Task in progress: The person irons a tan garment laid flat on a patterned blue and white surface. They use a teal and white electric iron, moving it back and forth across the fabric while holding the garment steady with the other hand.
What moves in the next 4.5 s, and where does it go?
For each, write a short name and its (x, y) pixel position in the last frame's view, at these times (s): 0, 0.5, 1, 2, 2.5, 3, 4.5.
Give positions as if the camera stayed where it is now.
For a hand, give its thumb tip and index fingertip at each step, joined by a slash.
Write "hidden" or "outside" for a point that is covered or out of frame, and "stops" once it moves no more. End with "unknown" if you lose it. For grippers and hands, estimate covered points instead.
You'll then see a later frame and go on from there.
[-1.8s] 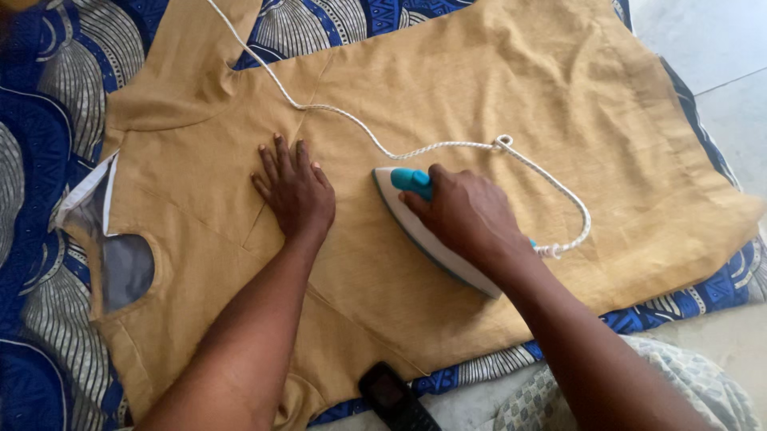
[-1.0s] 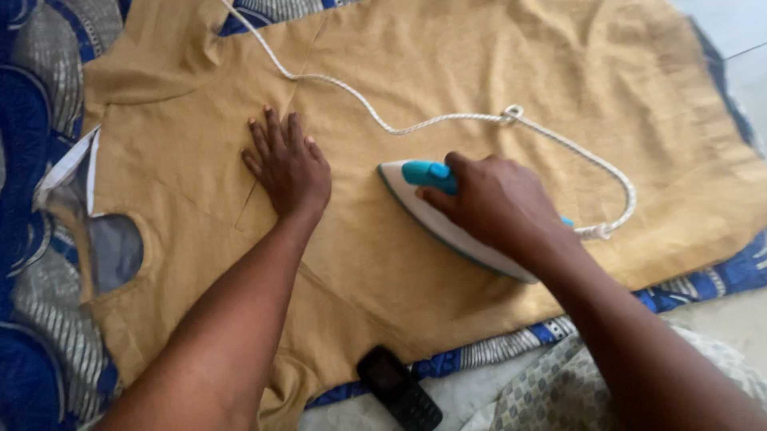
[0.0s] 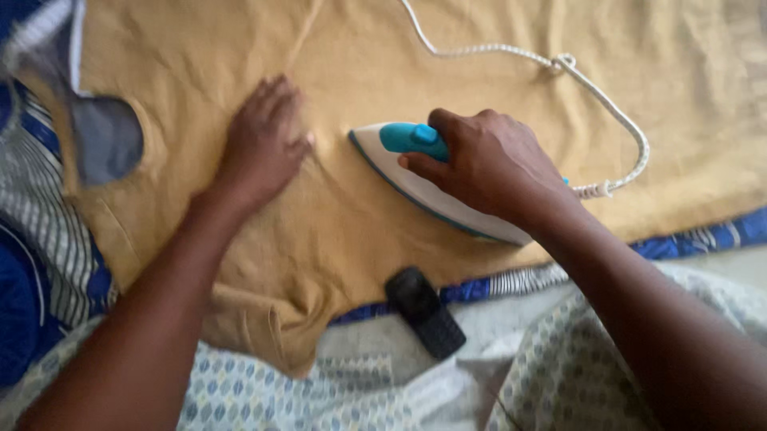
teal and white electric iron: (453, 182) (442, 170) (428, 187) (400, 165) (384, 182) (388, 188) (452, 111)
left hand: (310, 138)/(296, 93) (308, 73)/(280, 34) (308, 75)/(281, 35) (291, 79)/(287, 46) (287, 86)/(286, 55) (283, 89)/(287, 57) (297, 92)/(286, 60)
right hand: (406, 161)/(446, 153) (395, 137)/(439, 122) (392, 168)/(428, 161) (349, 125)/(394, 113) (339, 140)/(383, 131) (345, 151)/(391, 145) (417, 51)/(452, 71)

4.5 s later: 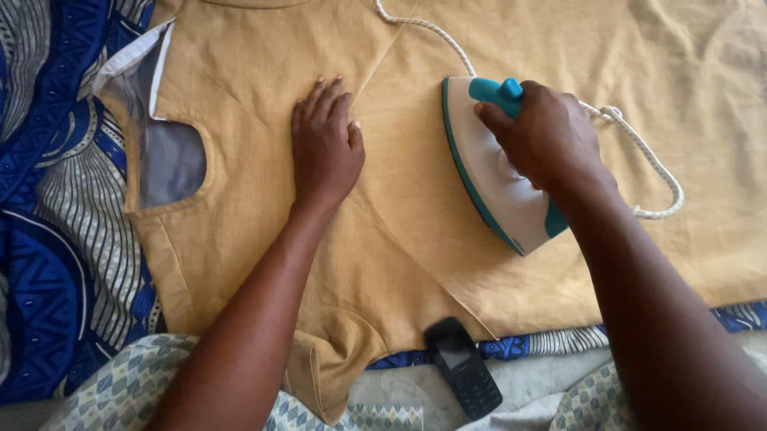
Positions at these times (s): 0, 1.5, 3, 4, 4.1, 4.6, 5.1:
teal and white electric iron: (506, 164) (456, 198) (454, 261) (403, 226) (403, 229) (462, 287) (434, 257)
left hand: (353, 125)/(348, 95) (354, 126)/(350, 98) (356, 127)/(353, 102) (327, 141)/(330, 130) (326, 141)/(329, 132) (352, 174)/(346, 141) (354, 177)/(348, 138)
right hand: (482, 107)/(509, 127) (423, 159)/(457, 156) (412, 279)/(432, 251) (346, 193)/(382, 186) (345, 200)/(380, 193) (421, 290)/(441, 264) (394, 234)/(430, 226)

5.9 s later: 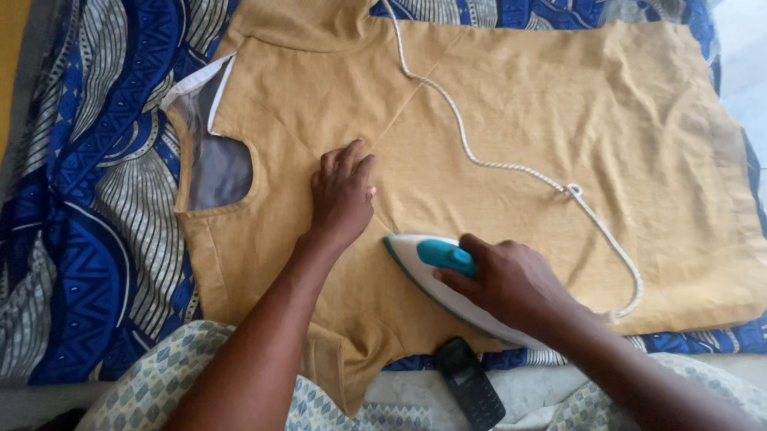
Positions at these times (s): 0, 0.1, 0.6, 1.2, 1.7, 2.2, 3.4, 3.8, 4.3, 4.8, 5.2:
teal and white electric iron: (472, 286) (467, 286) (446, 262) (449, 252) (457, 223) (429, 207) (428, 168) (420, 173) (425, 158) (448, 199) (479, 213)
left hand: (372, 192)/(371, 157) (372, 192)/(371, 157) (369, 189)/(370, 156) (340, 171)/(346, 150) (317, 164)/(294, 143) (318, 165)/(289, 130) (259, 133)/(236, 116) (262, 131)/(225, 112) (331, 154)/(300, 111) (361, 177)/(317, 122) (362, 174)/(321, 121)
right hand: (439, 276)/(466, 266) (430, 274)/(459, 263) (412, 237)/(443, 234) (416, 233)/(449, 230) (426, 186)/(454, 194) (393, 173)/(423, 177) (389, 133)/(418, 130) (379, 141)/(414, 141) (391, 114)/(423, 112) (412, 176)/(439, 167) (450, 191)/(473, 188)

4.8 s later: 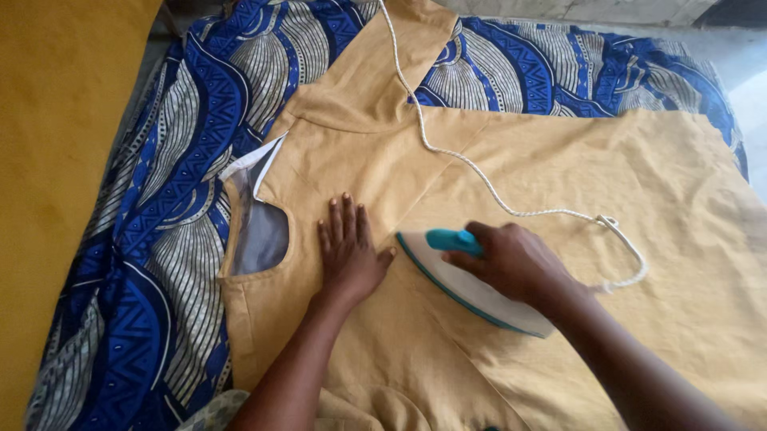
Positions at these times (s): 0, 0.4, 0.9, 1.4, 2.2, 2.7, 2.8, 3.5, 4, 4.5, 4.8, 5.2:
teal and white electric iron: (479, 278) (510, 293) (517, 262) (432, 220) (422, 216) (418, 218) (419, 219) (426, 226) (425, 210) (424, 228) (388, 199) (413, 225)
left hand: (393, 252)/(356, 202) (394, 250)/(360, 201) (395, 248)/(361, 201) (343, 212)/(344, 195) (335, 207)/(338, 191) (335, 210)/(335, 193) (333, 208)/(335, 194) (326, 207)/(322, 193) (331, 223)/(302, 203) (301, 221)/(295, 201) (300, 224)/(291, 197) (301, 230)/(273, 190)
right hand: (445, 255)/(469, 247) (480, 271)/(503, 268) (495, 222)/(513, 231) (399, 181)/(428, 180) (390, 193)/(412, 184) (385, 188)/(412, 181) (385, 193)/(409, 183) (392, 198)/(416, 188) (391, 180)/(415, 169) (388, 212)/(411, 202) (346, 179)/(368, 168) (376, 207)/(400, 197)

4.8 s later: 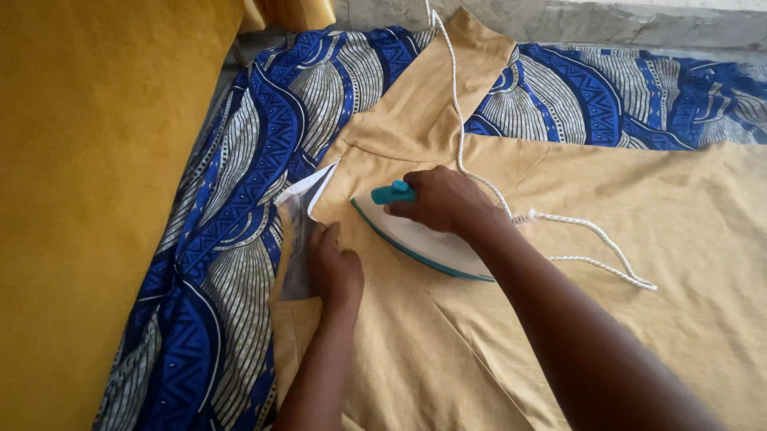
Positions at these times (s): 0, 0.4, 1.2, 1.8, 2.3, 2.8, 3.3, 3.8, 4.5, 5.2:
teal and white electric iron: (428, 231) (453, 259) (441, 260) (445, 221) (490, 206) (473, 252) (453, 232) (464, 270) (472, 251) (492, 225)
left hand: (341, 251)/(334, 225) (342, 257)/(318, 218) (345, 251)/(312, 214) (406, 266)/(386, 221) (404, 257)/(368, 216) (397, 251)/(362, 213) (394, 255)/(361, 215) (395, 251)/(361, 212) (397, 253)/(366, 214) (399, 256)/(367, 215)
right hand: (388, 211)/(409, 200) (417, 240)/(441, 230) (401, 238)/(423, 227) (410, 192)/(431, 180) (459, 166)/(484, 174) (437, 224)/(462, 209) (418, 199)/(445, 191) (429, 247)/(454, 240) (440, 216)/(463, 203) (466, 185)/(490, 183)

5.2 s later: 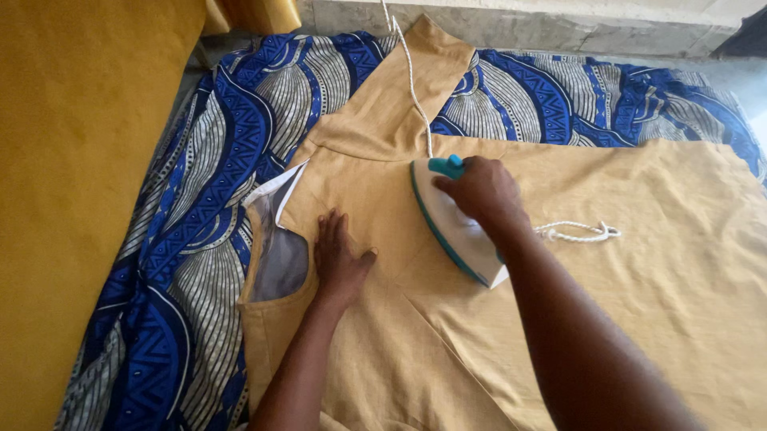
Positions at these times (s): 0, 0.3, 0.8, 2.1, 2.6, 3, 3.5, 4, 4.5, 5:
teal and white electric iron: (461, 220) (470, 209) (478, 196) (450, 194) (502, 187) (518, 187) (497, 227) (470, 251) (524, 239) (561, 227)
left hand: (373, 254)/(341, 214) (373, 253)/(340, 213) (375, 252)/(341, 213) (376, 258)/(349, 218) (377, 256)/(349, 216) (378, 255)/(349, 215) (381, 256)/(352, 217) (378, 259)/(354, 220) stops
right hand: (435, 181)/(459, 180) (444, 169)/(470, 165) (454, 159)/(477, 165) (421, 161)/(447, 157) (475, 151)/(504, 156) (495, 148)/(523, 156) (470, 201)/(495, 187) (439, 227)/(465, 211) (495, 213)/(522, 205) (532, 192)/(560, 196)

